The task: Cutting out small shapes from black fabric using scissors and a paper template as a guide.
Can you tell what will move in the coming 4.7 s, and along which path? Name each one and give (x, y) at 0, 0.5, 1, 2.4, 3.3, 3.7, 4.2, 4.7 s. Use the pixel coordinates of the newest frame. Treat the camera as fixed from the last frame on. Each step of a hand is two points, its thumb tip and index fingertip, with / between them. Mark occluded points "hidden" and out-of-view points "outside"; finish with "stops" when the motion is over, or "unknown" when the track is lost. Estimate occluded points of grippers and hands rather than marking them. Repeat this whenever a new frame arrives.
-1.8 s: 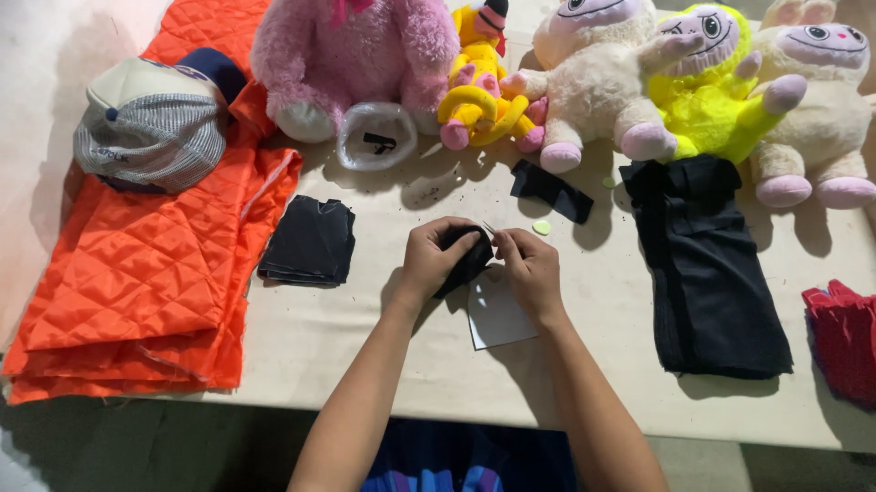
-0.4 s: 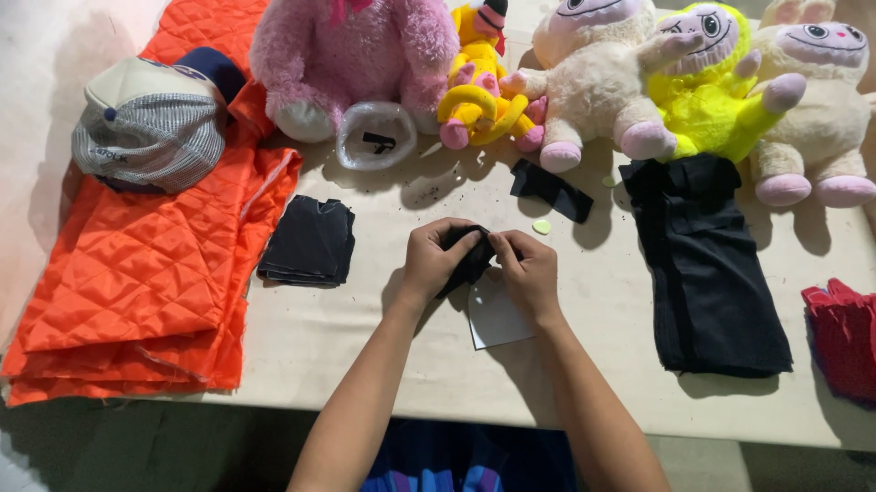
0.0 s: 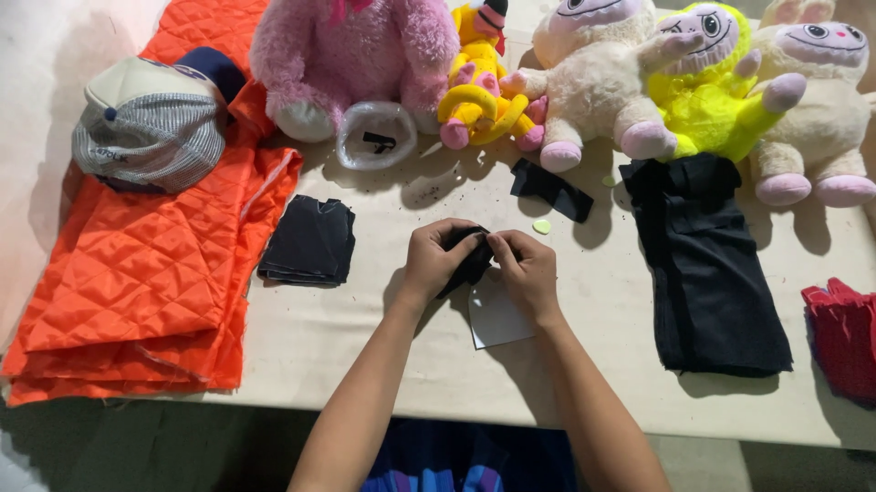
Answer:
left hand: (479, 235)/(479, 224) (481, 238)/(481, 228) (480, 237)/(482, 226) (485, 237)/(485, 225) (482, 243)/(489, 235) (482, 243)/(488, 237) stops
right hand: (491, 232)/(485, 245) (499, 227)/(492, 245) (511, 224)/(501, 243) (502, 227)/(498, 247) (494, 235)/(488, 245) (501, 230)/(493, 247) (498, 234)/(492, 250) (495, 239)/(489, 251)

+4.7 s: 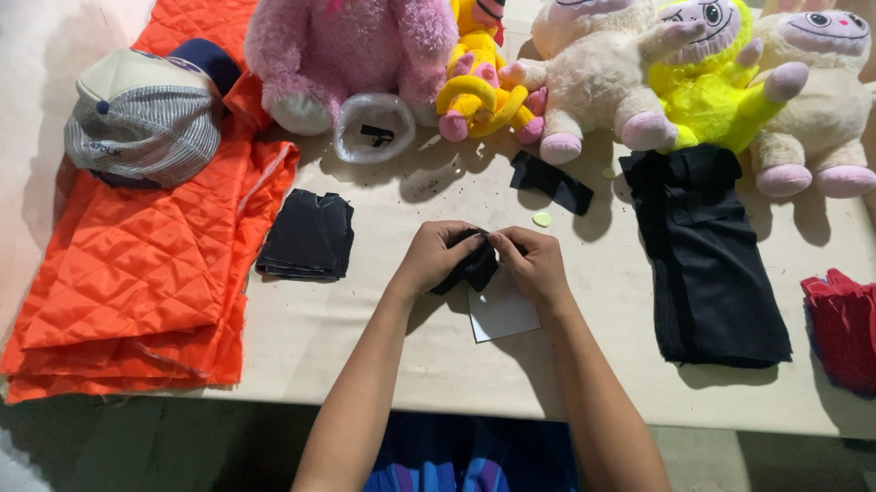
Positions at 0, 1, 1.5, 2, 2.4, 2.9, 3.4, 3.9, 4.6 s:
left hand: (482, 237)/(490, 234) (486, 239)/(494, 234) (485, 244)/(495, 239) (480, 248)/(487, 245) (481, 252)/(491, 250) (482, 253)/(491, 253) (484, 253)/(491, 255) (485, 254)/(491, 257) (466, 212)/(470, 227)
right hand: (494, 231)/(488, 244) (498, 226)/(491, 241) (493, 232)/(487, 245) (489, 232)/(485, 241) (493, 229)/(488, 240) (497, 228)/(490, 239) (491, 231)/(487, 238) (490, 236)/(489, 244) (485, 258)/(485, 240)

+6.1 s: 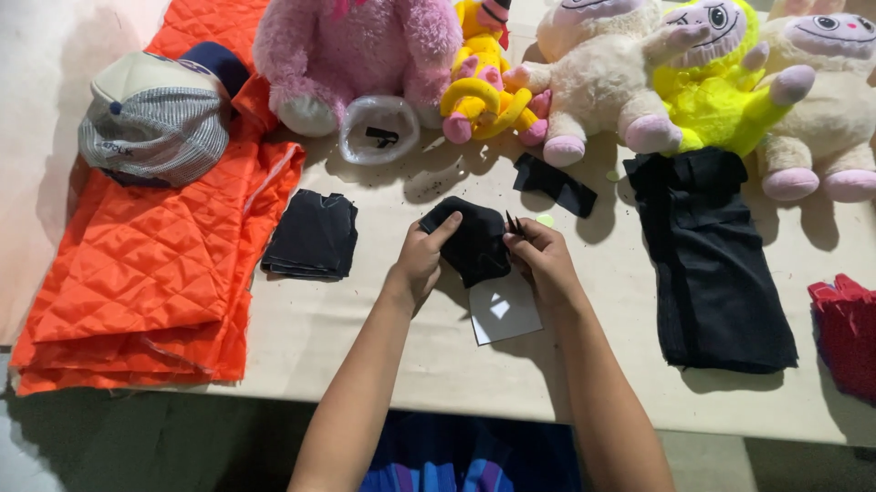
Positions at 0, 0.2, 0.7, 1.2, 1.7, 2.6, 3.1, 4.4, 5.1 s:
small black fabric piece: (472, 239) (474, 238) (499, 267) (487, 265) (480, 231) (493, 241) (495, 254) (449, 218) (441, 216)
small black thread snip scissors: (516, 228) (518, 229) (529, 229) (527, 230) (537, 216) (548, 223) (543, 224) (520, 227) (496, 237)
left hand: (464, 215)/(467, 218) (457, 211)/(464, 212) (468, 229)/(503, 242) (483, 235)/(492, 248) (460, 210)/(484, 219) (430, 210)/(490, 212) (494, 249)/(497, 245) (465, 226)/(457, 232) (473, 222)/(465, 218)
right hand: (504, 237)/(500, 236) (507, 241)/(503, 237) (509, 243)/(502, 234) (505, 239)/(501, 227) (528, 216)/(511, 212) (520, 236)/(522, 231) (513, 231)/(513, 224) (507, 226)/(492, 225) (504, 235)/(484, 227)

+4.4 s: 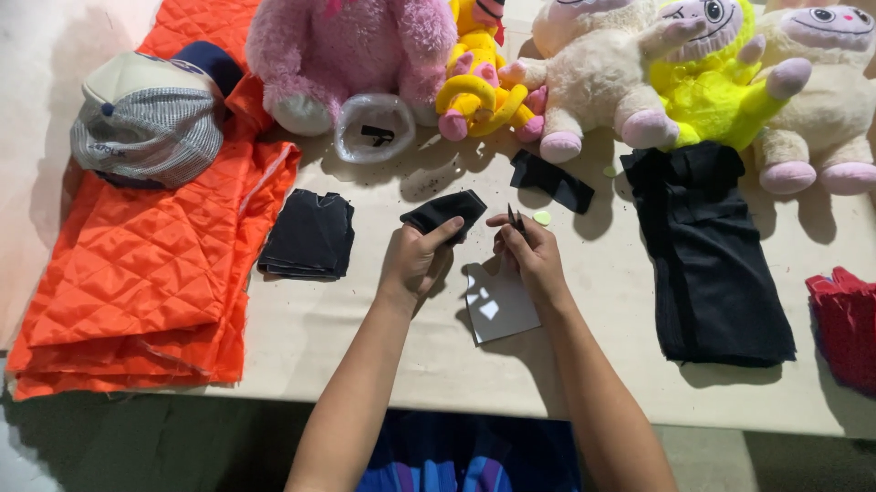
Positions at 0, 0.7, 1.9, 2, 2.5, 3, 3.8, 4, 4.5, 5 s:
small black thread snip scissors: (516, 224) (492, 235) (487, 230) (488, 231) (485, 229) (482, 226) (483, 230) (490, 223) (485, 230) (485, 233)
left hand: (461, 224)/(453, 230) (469, 219)/(461, 215) (478, 218)/(470, 211) (483, 219)/(473, 211) (479, 220)/(471, 209) (475, 220)/(469, 207) (465, 221)/(456, 210) (467, 220)/(456, 207) (474, 219)/(466, 202) (481, 223)/(472, 205)

